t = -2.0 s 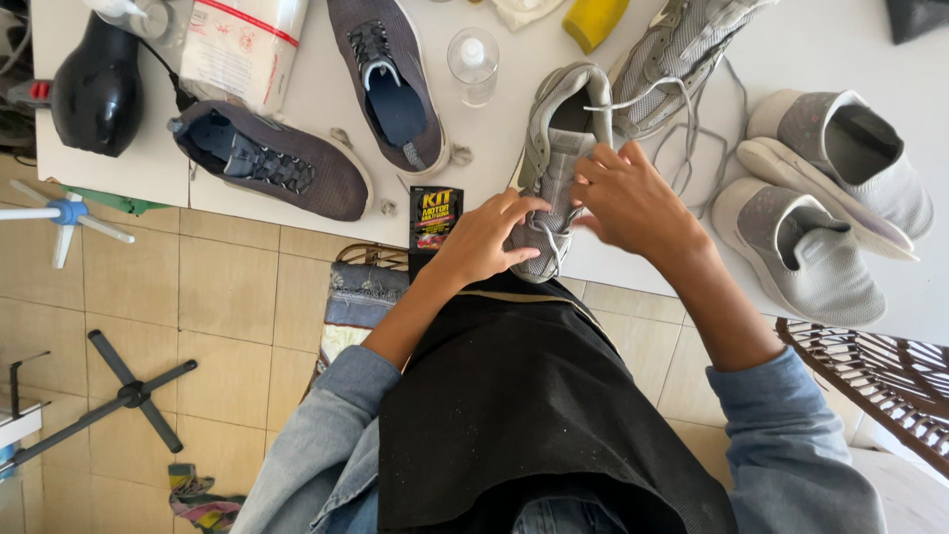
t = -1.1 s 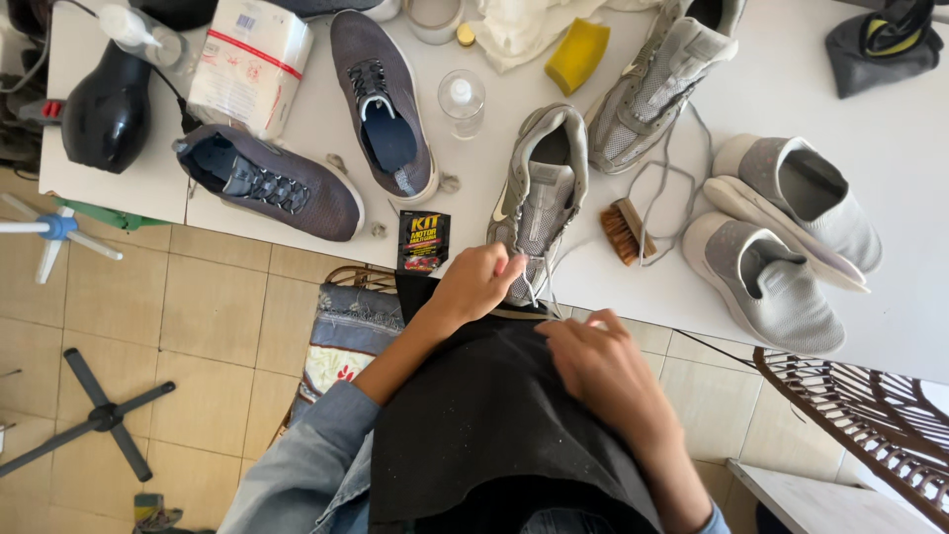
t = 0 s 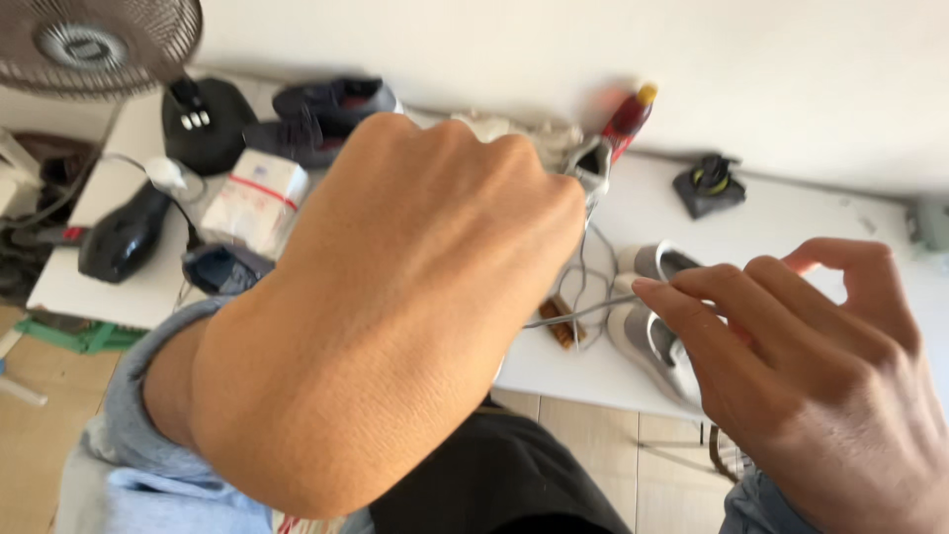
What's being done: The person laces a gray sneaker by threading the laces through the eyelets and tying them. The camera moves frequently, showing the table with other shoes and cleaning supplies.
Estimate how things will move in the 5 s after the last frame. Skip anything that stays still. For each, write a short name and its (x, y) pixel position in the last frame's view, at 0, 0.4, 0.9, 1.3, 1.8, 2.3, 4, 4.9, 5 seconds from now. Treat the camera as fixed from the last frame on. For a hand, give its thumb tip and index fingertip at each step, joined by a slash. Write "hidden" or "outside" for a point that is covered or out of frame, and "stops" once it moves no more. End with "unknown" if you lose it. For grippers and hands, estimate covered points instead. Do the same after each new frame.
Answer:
gray shoelace: (571, 314) (602, 310) (639, 301) (529, 412) (504, 320) (491, 340) (512, 349) (480, 337) (477, 338)
left hand: (468, 226)/(479, 286) (689, 118)/(671, 101) (731, 96)/(730, 22) outside (493, 309)/(491, 284) (477, 365)/(469, 360) (462, 363)/(466, 345) (473, 332)/(460, 323) (476, 334)/(462, 325)
right hand: (705, 263)/(650, 291) (702, 175)/(769, 137) (827, 64)/(829, 56) outside/(936, 16) (525, 312)/(527, 308) (511, 342)/(510, 341) (591, 293)/(577, 283) (485, 326)/(485, 326) (482, 322)/(486, 326)

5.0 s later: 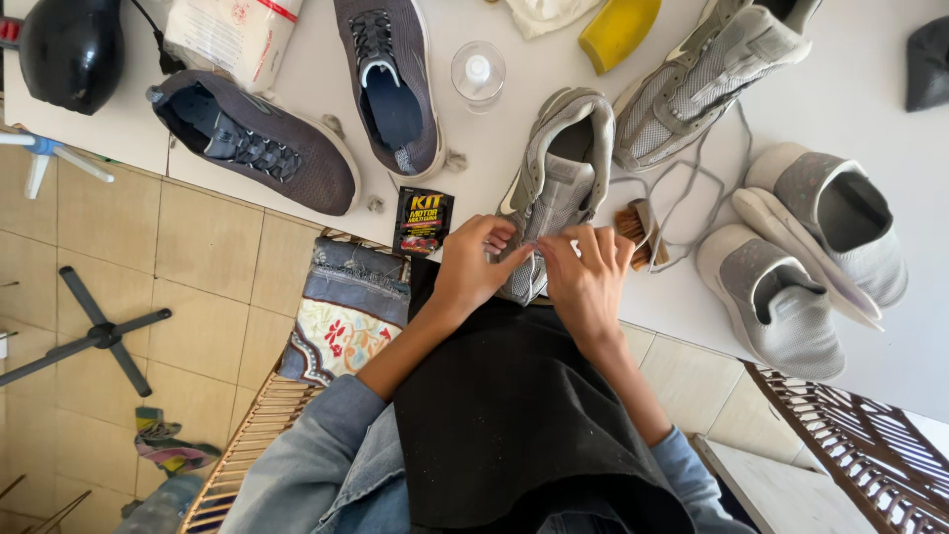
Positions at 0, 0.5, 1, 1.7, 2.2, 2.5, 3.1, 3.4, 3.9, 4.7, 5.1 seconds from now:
left hand: (530, 247)/(515, 230) (523, 239)/(512, 223) (512, 234)/(515, 228) (520, 248)/(508, 244) (527, 282)/(504, 255) (514, 256)/(510, 248) (511, 249)/(510, 246) (506, 251)/(507, 246) (509, 235)/(506, 234) (510, 243)/(507, 241) (503, 240)/(500, 242)
right hand: (541, 241)/(545, 247) (543, 238)/(545, 244) (523, 238)/(533, 237) (542, 276)/(549, 247) (558, 268)/(558, 244) (556, 265)/(558, 244) (530, 248)/(529, 239) (535, 246)/(530, 237) (537, 241)/(528, 219) (560, 275)/(559, 248) (547, 266)/(548, 245)

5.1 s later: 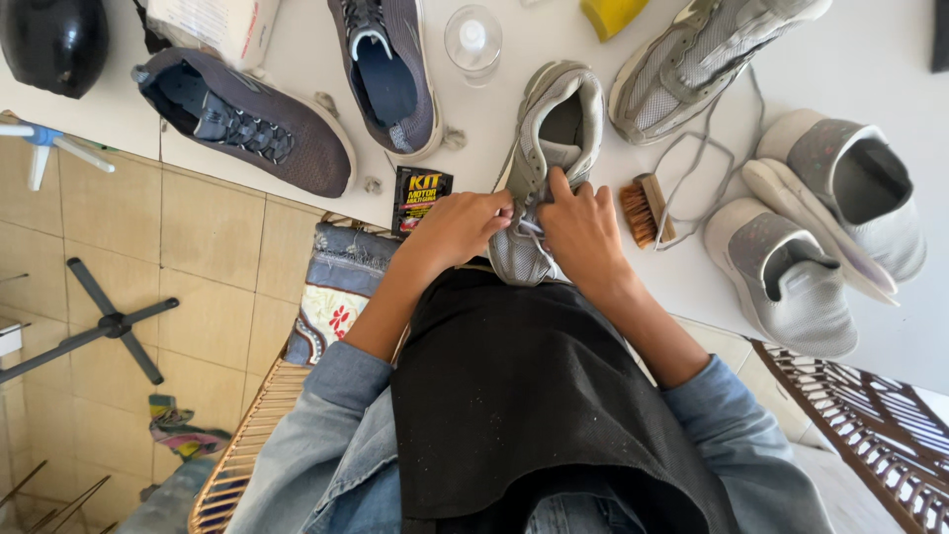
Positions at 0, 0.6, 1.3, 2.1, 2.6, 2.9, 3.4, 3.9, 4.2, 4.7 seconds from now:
gray mesh sneaker: (546, 169) (550, 176) (551, 182) (556, 196) stops
gray shoelace: (531, 230) (538, 246) (546, 245) (548, 265) (556, 271) (566, 248) (570, 225) (577, 219) (581, 215) (582, 225)
left hand: (504, 220)/(501, 222) (516, 250)/(530, 220) (514, 254)/(525, 225) (500, 269)/(514, 216) (550, 295)/(567, 265) (575, 267)/(584, 252) (559, 224)/(554, 220) (556, 217)/(552, 218) (558, 220)/(556, 222) (559, 224)/(559, 226)
right hand: (550, 247)/(550, 225) (555, 246)/(554, 224) (564, 259)/(571, 267) (608, 329)/(601, 350) (575, 275)/(575, 289) (573, 263)/(576, 279) (570, 218)/(582, 216) (585, 221)/(588, 213) (586, 218)/(589, 211) (579, 236)/(605, 217)

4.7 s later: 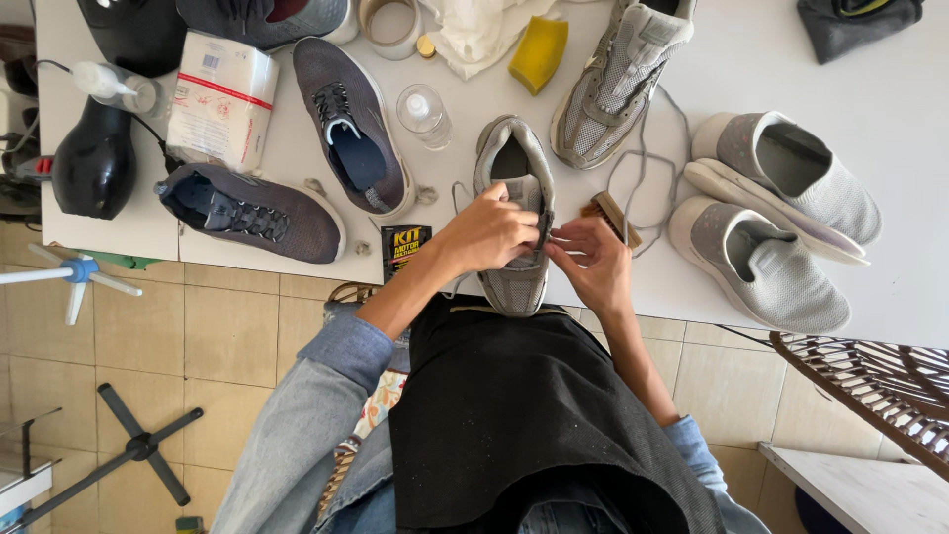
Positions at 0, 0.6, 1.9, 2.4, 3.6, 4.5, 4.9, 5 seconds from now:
gray mesh sneaker: (516, 214) (515, 217) (515, 218) (513, 219) (510, 218) (502, 223) stops
gray shoelace: (546, 240) (538, 257) (548, 259) (554, 246) (545, 261) (524, 271) stops
left hand: (526, 245)/(527, 246) (541, 249)/(530, 248) (551, 264)/(537, 242) (502, 264)/(515, 252) (514, 251)/(527, 252) (500, 272)/(499, 264) (503, 277)/(497, 271) (505, 278)/(495, 270)
right hand: (545, 250)/(564, 229) (541, 262)/(555, 246) (541, 261)/(549, 261) (558, 265)/(581, 222) (548, 262)/(548, 271) (524, 273)/(529, 270) (530, 270)/(529, 286) (523, 279)/(523, 285)

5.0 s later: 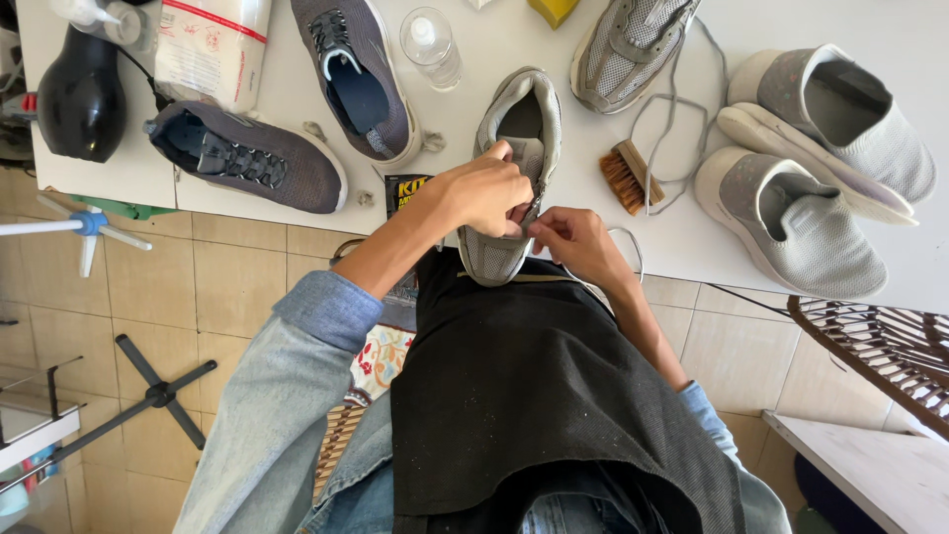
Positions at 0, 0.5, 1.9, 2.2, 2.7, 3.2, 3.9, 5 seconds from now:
gray shoelace: (531, 228) (543, 235) (560, 308) (588, 507) hidden hidden (529, 221) (552, 184)
left hand: (514, 231)/(504, 222) (503, 230)/(509, 225) (338, 395)/(329, 452) unknown
right hand: (535, 233)/(534, 238) (557, 247)/(558, 241) (738, 346)/(658, 332) unknown

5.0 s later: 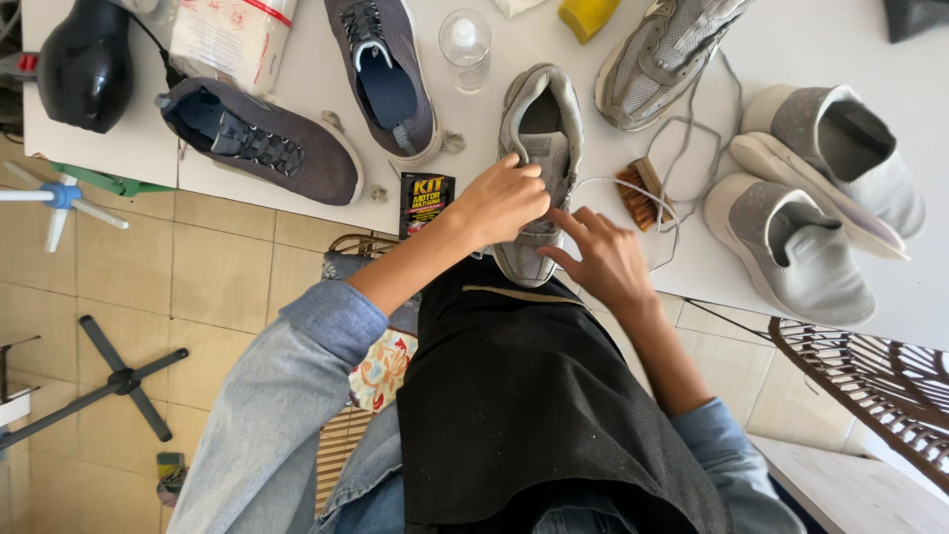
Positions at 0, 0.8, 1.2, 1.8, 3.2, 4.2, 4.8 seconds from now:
gray shoelace: (571, 193) (531, 229) (530, 233) (534, 235) (552, 222) (511, 224) (521, 228)
left hand: (521, 213)/(529, 210) (512, 232)/(498, 227) (503, 224)/(492, 230) (471, 242)/(467, 255) (532, 211)/(526, 221) (504, 222)/(497, 216) (506, 222)/(498, 218)
right hand: (542, 246)/(552, 216) (545, 239)/(563, 225) (552, 235)/(560, 233) (576, 258)/(577, 254) (539, 253)/(550, 225) (526, 216)/(522, 218) (536, 221)/(530, 204)

